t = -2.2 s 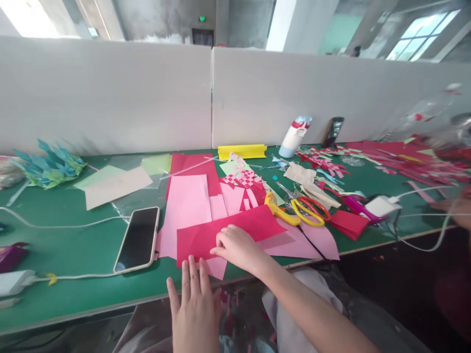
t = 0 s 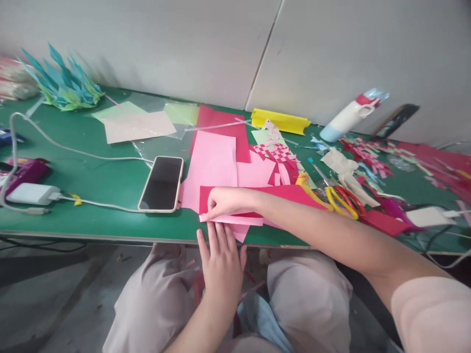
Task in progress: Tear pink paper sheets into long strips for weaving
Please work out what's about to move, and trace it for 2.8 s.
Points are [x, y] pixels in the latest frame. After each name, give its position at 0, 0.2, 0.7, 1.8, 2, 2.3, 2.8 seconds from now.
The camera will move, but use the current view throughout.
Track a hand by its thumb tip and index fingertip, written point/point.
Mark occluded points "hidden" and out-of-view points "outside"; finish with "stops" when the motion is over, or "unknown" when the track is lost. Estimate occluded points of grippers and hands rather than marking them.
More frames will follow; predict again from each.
folded pink paper strip: [232, 220] [232, 217] [233, 217] [230, 214] [244, 193] [247, 168] [249, 170]
right hand: [203, 220]/[223, 213] [205, 220]/[214, 219] [216, 219]/[218, 220] [213, 220]/[217, 218] [223, 195]/[228, 194] [235, 169]/[237, 163] [238, 218]/[244, 219]

